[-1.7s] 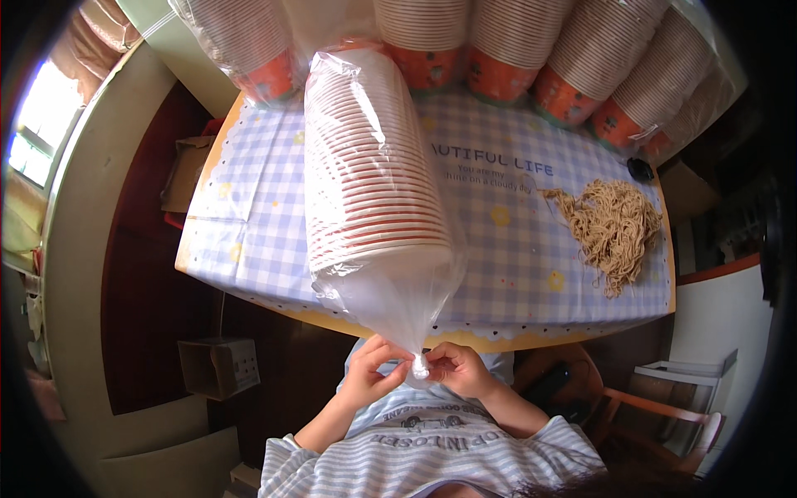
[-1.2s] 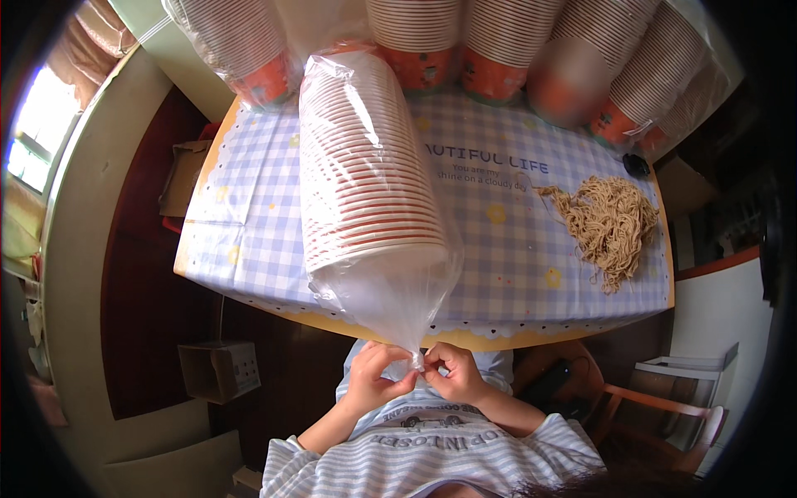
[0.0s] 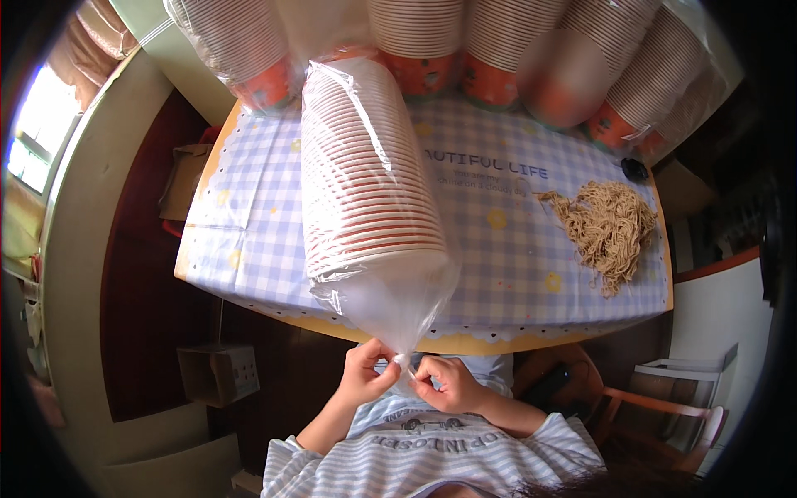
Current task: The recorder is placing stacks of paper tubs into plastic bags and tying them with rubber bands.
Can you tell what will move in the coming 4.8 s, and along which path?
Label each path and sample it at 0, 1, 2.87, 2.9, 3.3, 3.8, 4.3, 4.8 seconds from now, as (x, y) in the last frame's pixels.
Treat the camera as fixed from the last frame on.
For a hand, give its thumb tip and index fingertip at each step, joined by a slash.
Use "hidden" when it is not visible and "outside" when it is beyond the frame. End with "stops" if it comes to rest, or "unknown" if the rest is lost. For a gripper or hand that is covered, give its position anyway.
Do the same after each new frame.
clear plastic bag: (389, 296) (388, 295) (390, 244) (389, 242) (389, 210) (407, 252) (411, 266) (402, 275)
stack of orange paper tubs: (356, 122) (356, 122) (342, 85) (341, 85) (342, 76) (353, 91) (355, 99) (355, 99)
stack of orange paper tubs: (375, 222) (375, 222) (372, 179) (371, 178) (368, 157) (387, 191) (387, 199) (387, 199)
left hand: (398, 364)/(392, 358) (397, 363)/(383, 357) (317, 190)/(316, 155) (317, 184)/(315, 151) (312, 142)/(311, 121) (328, 181)/(319, 156) (374, 306)/(377, 301) (396, 309)/(400, 310)
right hand: (413, 384)/(422, 379) (410, 397)/(417, 389) (418, 187)/(414, 150) (417, 176)/(412, 144) (405, 128)/(402, 112) (433, 179)/(432, 151) (434, 330)/(440, 308) (433, 347)/(425, 332)

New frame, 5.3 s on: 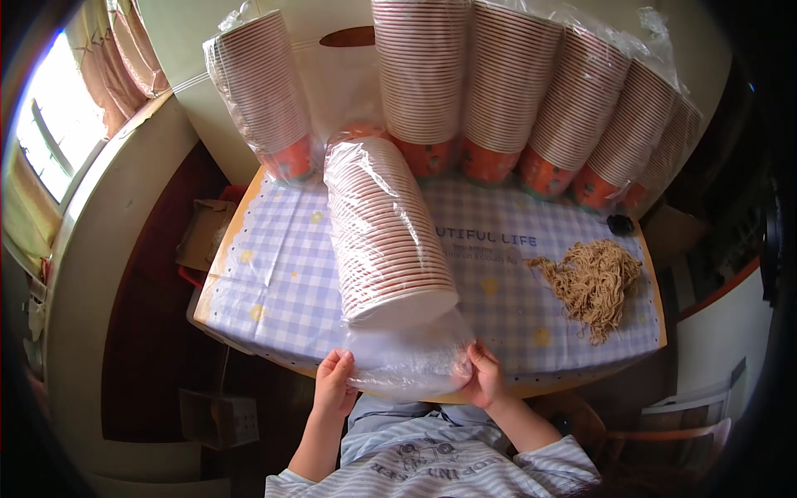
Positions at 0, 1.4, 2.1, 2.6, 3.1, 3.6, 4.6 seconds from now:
clear plastic bag: (406, 351) (418, 310) (409, 334) (417, 345) (416, 339) (401, 307) (374, 251)
stack of orange paper tubs: (371, 184) (367, 168) (359, 174) (368, 179) (365, 177) (362, 169) (356, 157)
stack of orange paper tubs: (395, 268) (396, 241) (387, 260) (399, 262) (396, 264) (387, 244) (381, 235)
left hand: (348, 352)/(349, 360) (349, 205)/(347, 184) (331, 236)/(358, 232) (334, 316)/(335, 301) (345, 288)/(346, 293) (330, 241)/(333, 244) (323, 197)/(323, 203)
right hand: (472, 347)/(469, 348) (416, 190)/(410, 181) (400, 249)/(411, 204) (469, 286)/(460, 260) (451, 254)/(447, 256) (431, 215)/(429, 219) (410, 173)/(412, 176)

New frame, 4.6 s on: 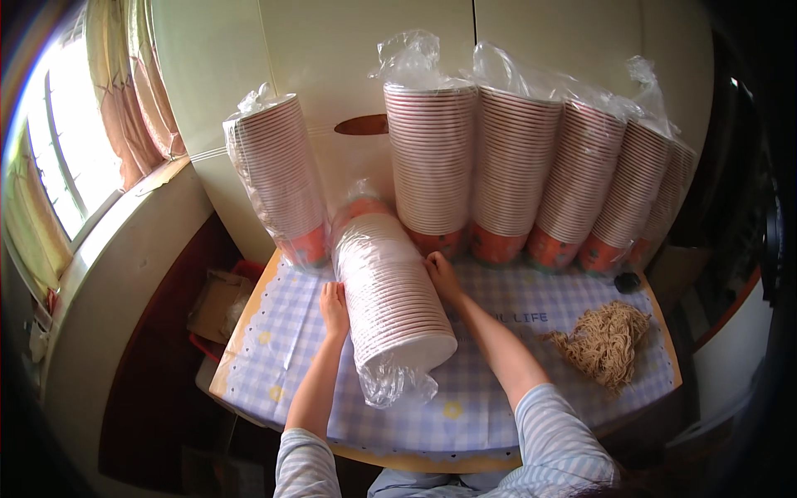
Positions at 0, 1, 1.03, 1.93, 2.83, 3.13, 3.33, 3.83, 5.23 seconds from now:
clear plastic bag: (392, 336) (376, 306) (376, 306) (367, 272) (369, 238) (369, 242) (354, 232) (410, 170) (586, 32)
stack of orange paper tubs: (374, 247) (370, 246) (370, 246) (365, 243) (371, 235) (371, 236) (358, 226) (411, 211) (472, 253)
stack of orange paper tubs: (398, 321) (379, 330) (379, 330) (374, 324) (367, 327) (371, 340) (371, 356) (428, 361) (454, 365)
single orange paper tub: hidden hidden hidden hidden hidden hidden hidden (409, 154) (478, 211)
left hand: (341, 284)/(341, 289) (314, 306)/(319, 306) (316, 318)/(322, 316) (338, 272)/(334, 259) (336, 239)/(353, 243) (332, 255)/(338, 249) (314, 258)/(315, 240) (370, 297)/(347, 225) (513, 104)/(472, 9)
right hand: (425, 260)/(427, 262) (433, 307)/(432, 292) (441, 322)/(438, 305) (388, 275)/(406, 257) (397, 235)/(384, 248) (398, 243)/(393, 246) (386, 240)/(394, 225) (457, 264)/(479, 198) (579, 30)/outside

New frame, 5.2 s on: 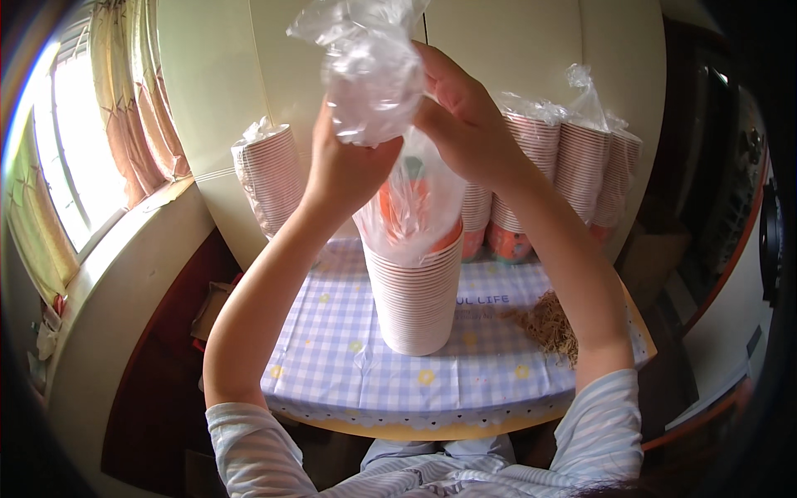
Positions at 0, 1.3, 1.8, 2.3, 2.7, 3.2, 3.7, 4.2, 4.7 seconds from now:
clear plastic bag: (384, 112) (585, 261) stops
stack of orange paper tubs: (411, 237) (411, 237) (411, 237) (410, 233) (409, 232) (408, 233) (410, 229) (407, 219) (406, 200)
single orange paper tub: (408, 205) (408, 205) (408, 205) (408, 198) (407, 196) (406, 196) (408, 192) (405, 179) (403, 154)
left hand: (403, 133)/(380, 84) (362, 272)/(367, 240) (373, 280)/(346, 223) (391, 314)/(374, 268) (391, 315)/(375, 269) (386, 311)/(373, 270) (386, 308)/(376, 274) (383, 301)/(373, 265) (383, 286)/(369, 243)
right hand: (397, 104)/(387, 49) (558, 276)/(559, 277) (490, 296)/(486, 269) (448, 299)/(450, 260) (443, 304)/(450, 257) (445, 305)/(448, 259) (449, 297)/(451, 260) (448, 293)/(450, 255) (447, 279)/(453, 235)

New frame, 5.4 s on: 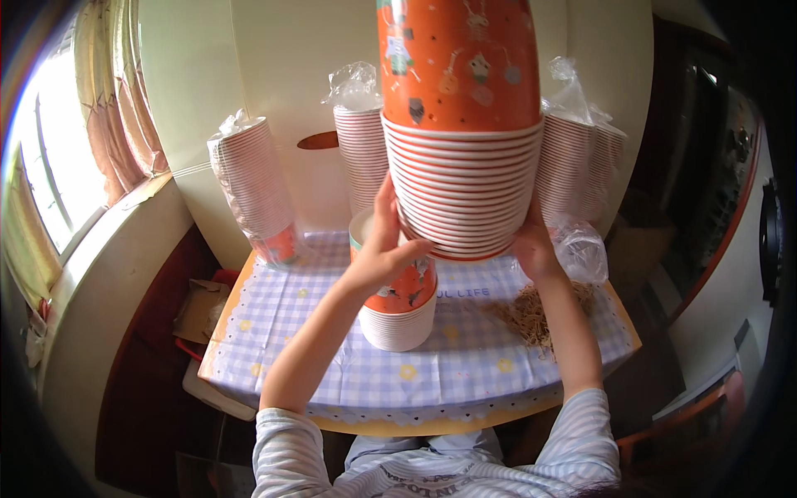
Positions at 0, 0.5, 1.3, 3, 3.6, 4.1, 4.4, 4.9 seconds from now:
stack of orange paper tubs: (461, 124) (476, 264) (429, 285) (411, 288) (329, 288) (289, 270) (286, 263) (292, 251)
stack of orange paper tubs: (396, 299) (396, 299) (396, 299) (317, 227) (323, 209) stops
single orange paper tub: (458, 62) (472, 237) (430, 264) (410, 267) (324, 270) (281, 250) (278, 242) (284, 231)
left hand: (433, 245)/(396, 169) (464, 342)/(440, 298) (393, 341)/(380, 307) (316, 263)/(290, 236) (283, 271)/(285, 263) (301, 316)/(265, 290) (294, 306)/(263, 283) (296, 288)/(265, 268)
right hand: (515, 233)/(521, 172) (513, 333)/(527, 279) (437, 345)/(466, 290) (434, 342)/(447, 298) (366, 338)/(375, 298) (330, 334)/(333, 307) (329, 335)/(329, 311) (329, 337)/(329, 320)

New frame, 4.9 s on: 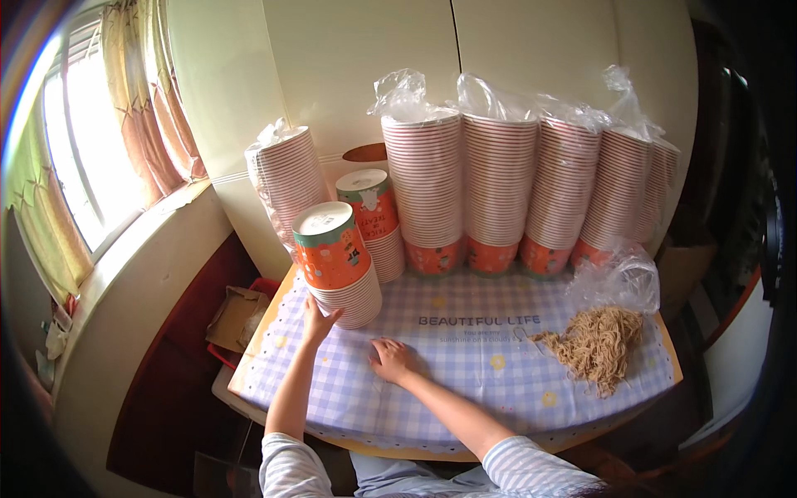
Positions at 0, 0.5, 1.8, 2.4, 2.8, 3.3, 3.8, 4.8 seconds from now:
single orange paper tub: (330, 247) (334, 247) (394, 240) (459, 315) (452, 319) (465, 300) (437, 294) (448, 304)
left hand: (340, 305)/(308, 282) (330, 243)/(314, 230) (329, 247)/(328, 238) (417, 318)/(429, 316) (413, 324)/(416, 321) (421, 328)/(434, 332) (415, 330)/(416, 325) (446, 355)/(443, 348)
right hand: (371, 357)/(372, 339) (371, 356)/(373, 340) (414, 334)/(407, 327) (475, 341)/(484, 319) (490, 336)/(499, 313) (500, 330)/(504, 309) (487, 339)/(483, 318) (461, 359)/(459, 342)

